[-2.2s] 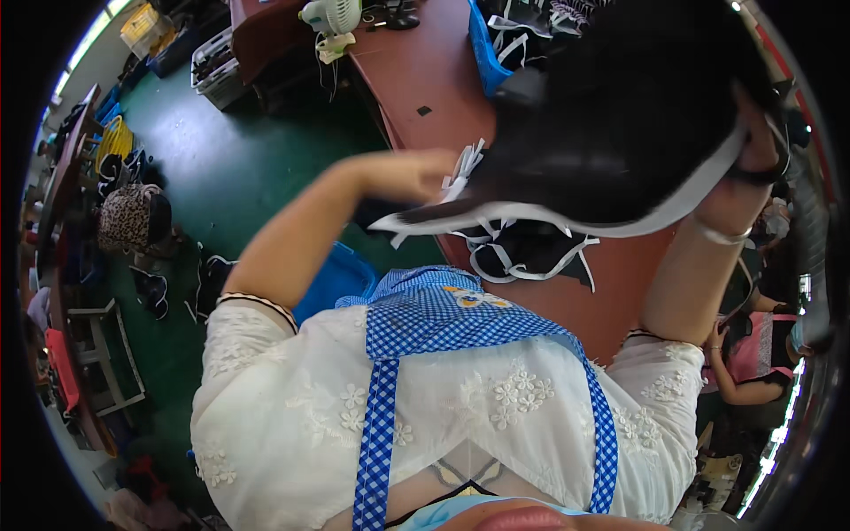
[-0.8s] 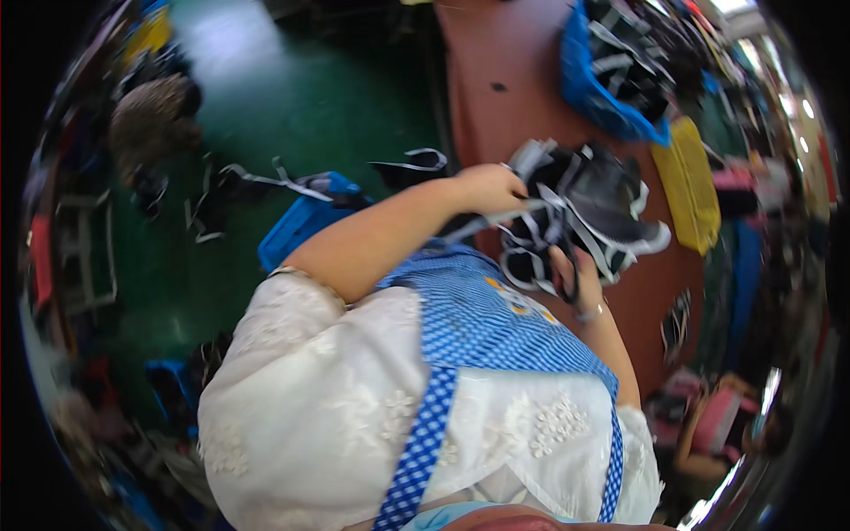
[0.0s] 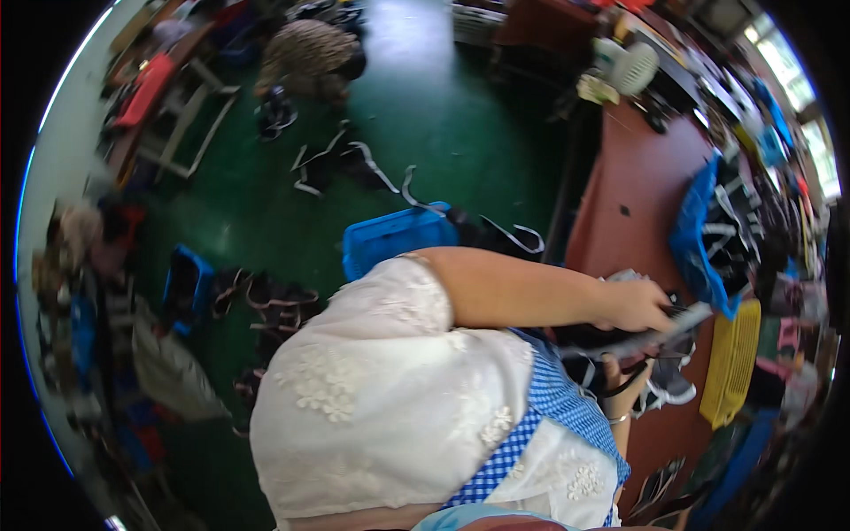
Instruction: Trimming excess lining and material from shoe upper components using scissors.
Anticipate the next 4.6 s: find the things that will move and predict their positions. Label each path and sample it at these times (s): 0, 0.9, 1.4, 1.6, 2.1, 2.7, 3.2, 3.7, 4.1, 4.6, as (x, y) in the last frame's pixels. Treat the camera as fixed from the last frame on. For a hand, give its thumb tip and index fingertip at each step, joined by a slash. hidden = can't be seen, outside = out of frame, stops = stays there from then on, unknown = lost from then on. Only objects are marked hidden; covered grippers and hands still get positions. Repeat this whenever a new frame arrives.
black-handled scissors: (622, 377) (671, 375) (676, 396) (604, 368) (629, 349) (721, 402) (607, 345) (717, 396) (733, 404) (607, 376)
black shoe upper with white trim: (624, 339) (632, 351) (667, 360) (667, 360) (667, 360) hidden hidden hidden hidden hidden
black shoe upper with white trim: hidden (546, 294) (551, 288) (554, 291) (638, 279) (634, 362) (634, 362) (634, 362) hidden hidden
black shoe upper with white trim: hidden hidden hidden hidden hidden (581, 307) (576, 296) (708, 287) (682, 367) (677, 373)
left hand: (669, 325)/(668, 323) (566, 298)/(559, 292) (578, 290)/(573, 285) (573, 292)/(569, 285) (675, 256)/(669, 256) (590, 309)/(585, 307) (586, 293)/(582, 292) (682, 223)/(695, 255) (590, 316)/(583, 311) (599, 307)/(590, 302)
right hand: (609, 350)/(631, 334) (667, 359)/(665, 370) (687, 384)/(658, 381) (612, 349)/(584, 368) (612, 316)/(632, 309) (718, 388)/(712, 395) (608, 336)/(587, 352) (714, 361)/(730, 342) (729, 390)/(728, 398) (615, 362)/(586, 374)

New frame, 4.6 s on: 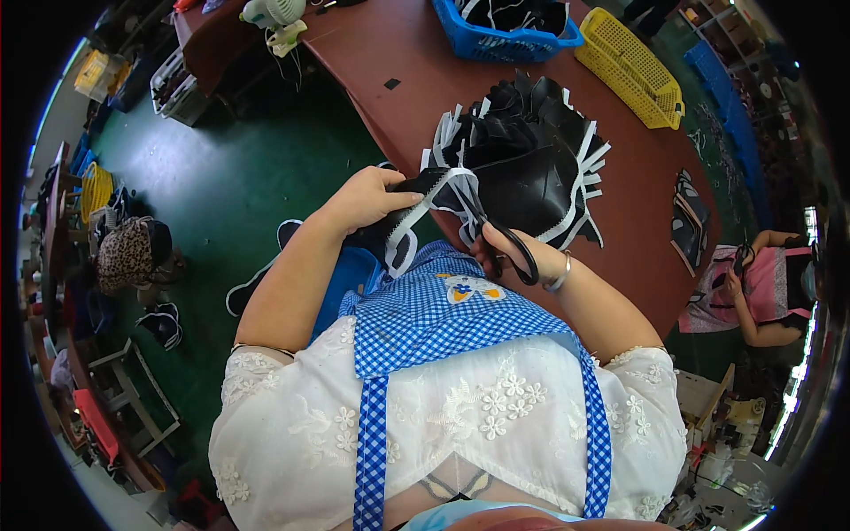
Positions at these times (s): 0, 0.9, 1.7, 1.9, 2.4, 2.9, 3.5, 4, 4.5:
black-handled scissors: (494, 236) (459, 196) (631, 160) (515, 246) (485, 202) (672, 101) (508, 239) (439, 191) (719, 119)
black shoe upper with white trim: (398, 220) (359, 196) (518, 191) (518, 191) (518, 191) hidden hidden hidden hidden
black shoe upper with white trim: hidden hidden (381, 268) (377, 275) (365, 242) (565, 146) (510, 173) stops
black shoe upper with white trim: hidden hidden hidden hidden hidden (427, 238) (412, 226) (372, 138) (594, 146)
left hand: (416, 199)/(411, 201) (374, 121)/(385, 123) (428, 196)/(421, 222) (428, 201)/(415, 227) (376, 113)/(403, 144) (421, 231)/(422, 230) (408, 202)/(408, 197) (349, 4)/(356, 1) (400, 252)/(405, 243)
right hand: (483, 221)/(476, 255) (421, 211)/(432, 182) (616, 144)/(603, 162) (507, 233)/(499, 257) (436, 235)/(443, 188) (656, 77)/(656, 71) (494, 221)/(494, 265) (381, 173)/(393, 135) (699, 81)/(695, 80)

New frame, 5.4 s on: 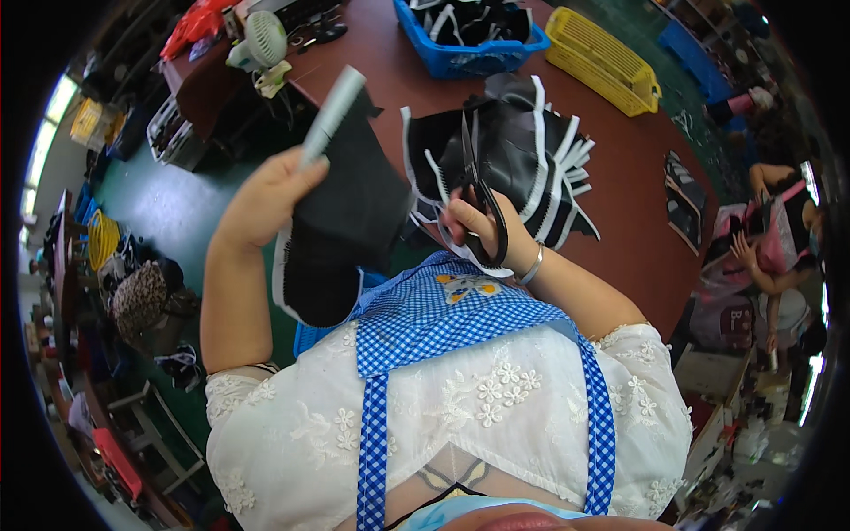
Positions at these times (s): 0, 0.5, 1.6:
black-handled scissors: (477, 192) (612, 120) (614, 288)
black shoe upper with white trim: (339, 206) (503, 111) (477, 157)
left hand: (327, 168)/(343, 167) (673, 64)/(662, 47) (470, 130)/(455, 131)
right hand: (440, 207)/(448, 218) (601, 82)/(572, 80) (576, 215)/(564, 216)

